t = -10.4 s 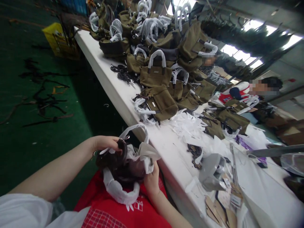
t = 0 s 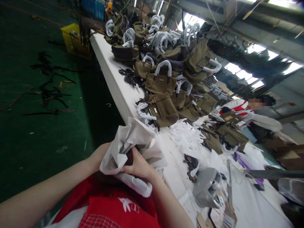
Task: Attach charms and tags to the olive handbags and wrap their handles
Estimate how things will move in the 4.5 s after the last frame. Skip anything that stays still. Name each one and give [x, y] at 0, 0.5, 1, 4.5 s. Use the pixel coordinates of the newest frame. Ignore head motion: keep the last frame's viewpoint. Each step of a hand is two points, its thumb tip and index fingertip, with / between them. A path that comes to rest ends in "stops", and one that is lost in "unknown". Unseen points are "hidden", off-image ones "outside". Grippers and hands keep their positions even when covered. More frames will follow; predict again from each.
olive handbag with white-wrapped handles: [116, 177] [113, 178] [116, 173] [119, 164]
large sheet of white stuffing paper: [133, 147] [138, 152] hidden [112, 166]
left hand: [121, 155]/[122, 148] [118, 161]/[121, 153] [116, 156]/[121, 154] [91, 172]/[110, 164]
right hand: [120, 170]/[125, 150] [125, 162]/[123, 157] unknown

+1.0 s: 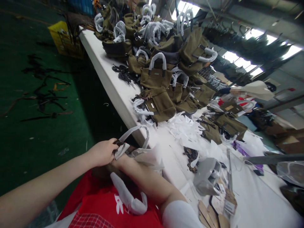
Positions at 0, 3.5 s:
olive handbag with white-wrapped handles: [116, 170] [118, 161]
left hand: [114, 153]/[119, 151] [90, 171]/[109, 161]

